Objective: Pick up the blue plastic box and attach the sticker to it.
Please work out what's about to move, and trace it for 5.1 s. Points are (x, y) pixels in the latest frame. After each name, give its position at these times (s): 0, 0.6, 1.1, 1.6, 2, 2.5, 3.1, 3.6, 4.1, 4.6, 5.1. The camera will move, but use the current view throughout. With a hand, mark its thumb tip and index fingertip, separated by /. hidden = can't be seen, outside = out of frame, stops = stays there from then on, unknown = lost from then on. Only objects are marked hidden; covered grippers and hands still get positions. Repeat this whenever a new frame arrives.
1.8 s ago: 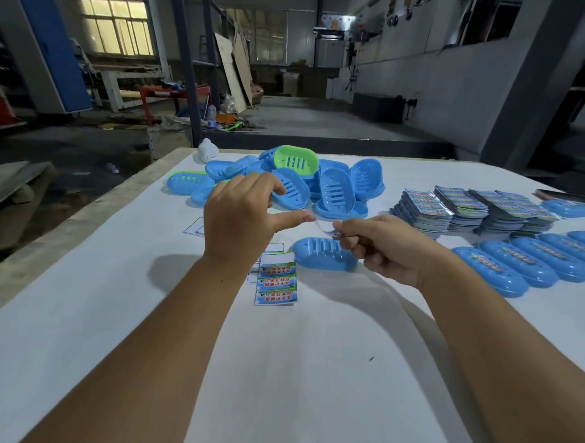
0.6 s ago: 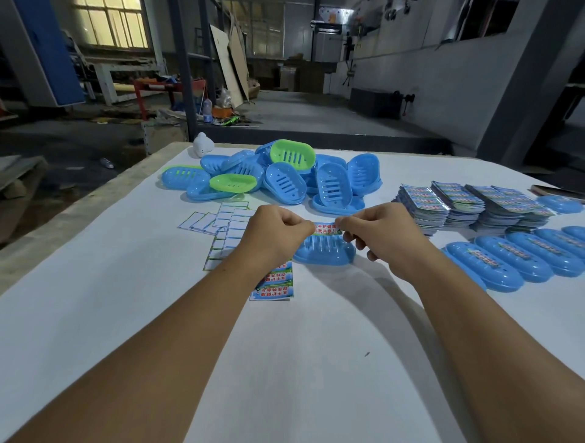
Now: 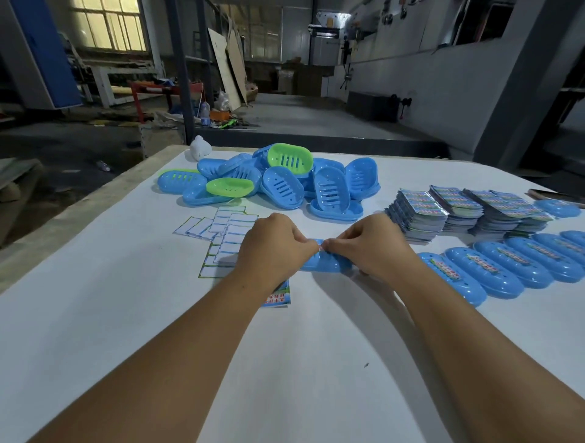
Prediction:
blue plastic soap box: (324, 258) (322, 251) (426, 288) (456, 280) stops
blue plastic soap box: (331, 189) (331, 189) (331, 189) (331, 189) (331, 189) (332, 200) (330, 258) (319, 259) (324, 261) stops
sticker sheet strip: (278, 293) (278, 293) (278, 293) (278, 293) (278, 293) (278, 293) (278, 293) (267, 289) (292, 268) (319, 224) (317, 228)
small colorful sticker: (321, 246) (323, 248) (367, 256) (413, 264) (451, 271) stops
left hand: (311, 242)/(302, 252) (299, 222)/(295, 230) (296, 228)/(293, 238) (290, 230)/(288, 238) (278, 228)/(278, 233) (287, 218)/(287, 210) (331, 265)/(320, 236) (286, 271)/(263, 240) (299, 231)/(290, 234) (296, 217)/(297, 231) (303, 218)/(304, 226)
right hand: (323, 241)/(337, 254) (312, 260)/(298, 227) (384, 272)/(410, 269) (399, 257)/(382, 238) (339, 230)/(347, 205) (350, 195)/(346, 190) (329, 239)/(333, 240) (319, 237)/(327, 234) (304, 229)/(304, 220) (321, 208)/(327, 196) (315, 213)/(329, 219)

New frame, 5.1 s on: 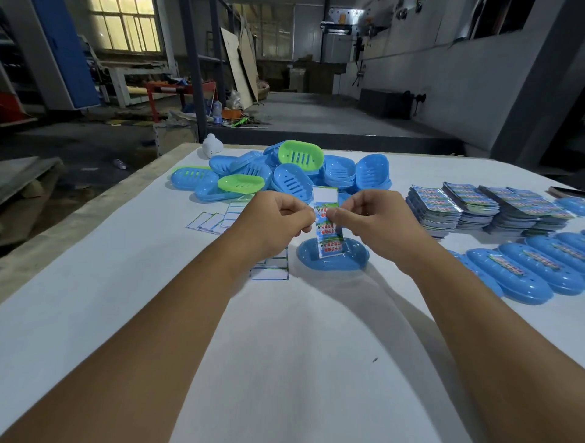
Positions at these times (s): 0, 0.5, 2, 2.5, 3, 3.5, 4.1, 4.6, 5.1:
blue plastic soap box: (333, 256) (333, 256) (333, 256) (333, 256) (333, 256) (341, 257) (325, 254) (431, 286) (453, 280)
small colorful sticker: hidden hidden (327, 218) (332, 214) (332, 241) (337, 245) (333, 245) (435, 276) (453, 272)
left hand: (313, 213)/(314, 221) (310, 217)/(310, 227) (328, 216)/(334, 223) (323, 212)/(324, 222) (320, 231)/(309, 247) (332, 239)/(315, 241) (293, 215)/(283, 228) (298, 221)/(284, 231) (294, 222)/(282, 231)
right hand: (325, 209)/(339, 214) (330, 213)/(325, 226) (334, 211)/(339, 224) (338, 210)/(343, 227) (338, 232)/(361, 247) (339, 238)/(358, 246) (317, 257)/(304, 228) (396, 269)/(415, 265) (387, 239)/(375, 225)

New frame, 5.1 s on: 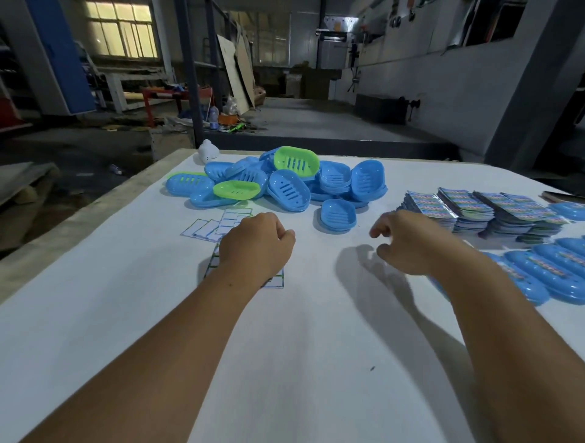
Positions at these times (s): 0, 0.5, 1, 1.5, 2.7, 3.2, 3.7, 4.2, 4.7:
blue plastic soap box: (447, 288) (469, 282) stops
blue plastic soap box: (337, 215) (329, 224) (322, 233) (315, 251) (316, 256) stops
sticker sheet strip: hidden hidden hidden hidden (317, 225) (318, 224) (318, 226) (315, 228) (312, 211)
small colorful sticker: (449, 278) (468, 274) stops
left hand: (289, 228)/(277, 237) (295, 227)/(287, 230) (322, 254)/(309, 212) (295, 233)/(283, 217) (301, 217)/(303, 231) (298, 229)/(306, 239) (307, 229)/(309, 239) (309, 235)/(314, 241) (292, 214)/(295, 227)
right hand: (383, 246)/(371, 231) (339, 235)/(344, 235) (349, 216)/(343, 229) (322, 258)/(323, 239) (327, 224)/(324, 213) (327, 224)/(330, 210) (314, 230)/(319, 244) (320, 240)/(324, 254) (327, 212)/(321, 225)

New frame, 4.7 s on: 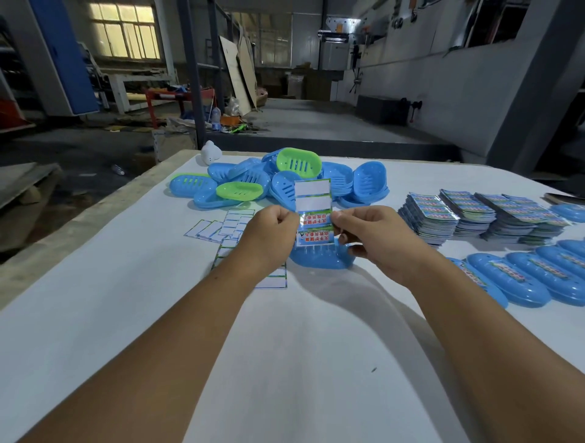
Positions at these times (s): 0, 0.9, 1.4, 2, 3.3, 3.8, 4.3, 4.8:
sticker sheet strip: (314, 213) (314, 214) (312, 215) (336, 214) hidden (273, 269) stops
small colorful sticker: hidden hidden hidden hidden (308, 220) (314, 224) (316, 232) (318, 239)
left hand: (295, 216)/(298, 229) (316, 219)/(314, 224) (301, 223)/(302, 229) (277, 211)/(276, 218) (306, 220)/(310, 222) (296, 211)/(292, 227) (303, 222)/(301, 234) (308, 229)/(302, 245)
right hand: (329, 214)/(324, 227) (323, 217)/(315, 228) (329, 216)/(323, 231) (358, 213)/(356, 235) (310, 208)/(310, 228) (326, 227)/(330, 242) (329, 231)/(334, 246) (324, 230)/(346, 251)

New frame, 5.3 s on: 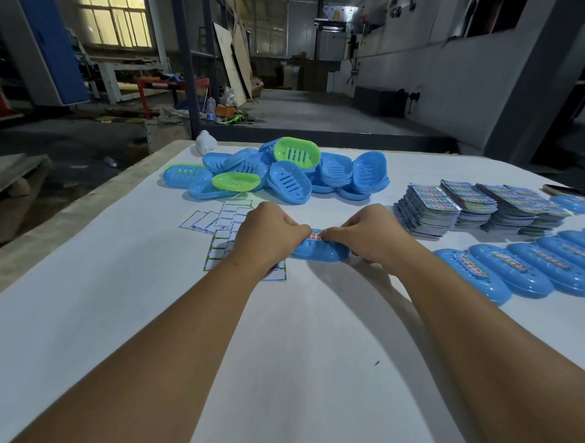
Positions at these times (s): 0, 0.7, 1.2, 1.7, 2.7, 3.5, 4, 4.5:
blue plastic soap box: (321, 248) (345, 249) (436, 275) (447, 272) (466, 266) stops
blue plastic soap box: (290, 182) (290, 182) (290, 182) (290, 182) (281, 162) (326, 230) (326, 243) (330, 244)
sticker sheet strip: (271, 261) (271, 261) (271, 261) (271, 261) (271, 261) (271, 261) (259, 253) (280, 218)
small colorful sticker: (315, 236) (349, 235) hidden hidden hidden (465, 259) stops
left hand: (305, 229)/(297, 242) (290, 216)/(287, 219) (292, 222)/(288, 219) (293, 211)/(294, 211) (280, 169)/(285, 172) (278, 208)/(286, 218) (272, 246)/(239, 221) (291, 217)/(287, 213)
right hand: (323, 233)/(341, 248) (328, 243)/(331, 223) (406, 264)/(414, 254) (381, 244)/(366, 231) (349, 241)/(347, 228) (322, 234)/(322, 212) (325, 245)/(324, 224) (320, 222)/(324, 203)

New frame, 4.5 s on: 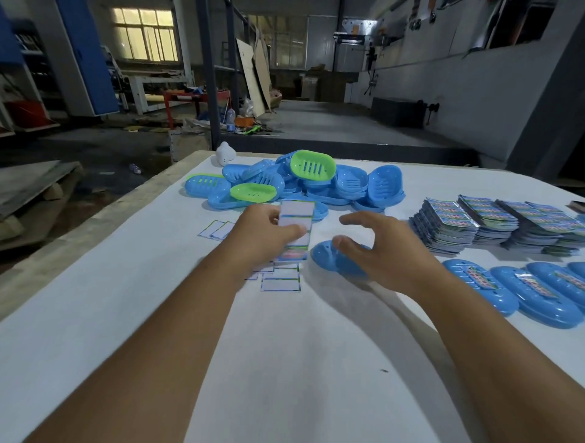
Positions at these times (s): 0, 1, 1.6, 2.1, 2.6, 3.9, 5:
blue plastic soap box: (336, 258) (336, 258) (336, 258) (336, 258) (336, 258) (336, 258) (350, 262)
sticker sheet strip: (294, 231) (339, 209) (318, 216) (314, 225) (279, 248) (256, 242) (256, 242)
small colorful sticker: hidden hidden (344, 233) hidden hidden (343, 221) (347, 249)
left hand: (305, 231)/(301, 226) (327, 234)/(330, 241) (306, 233)/(298, 244) (294, 231)/(295, 249) (267, 239)/(248, 240) (340, 225)/(336, 237) (341, 240)/(324, 244)
right hand: (334, 236)/(339, 217) (333, 230)/(345, 245) (359, 231)/(361, 249) (372, 227)/(369, 238) (366, 232)/(369, 249) (355, 226)/(349, 238) (349, 245)/(361, 246)

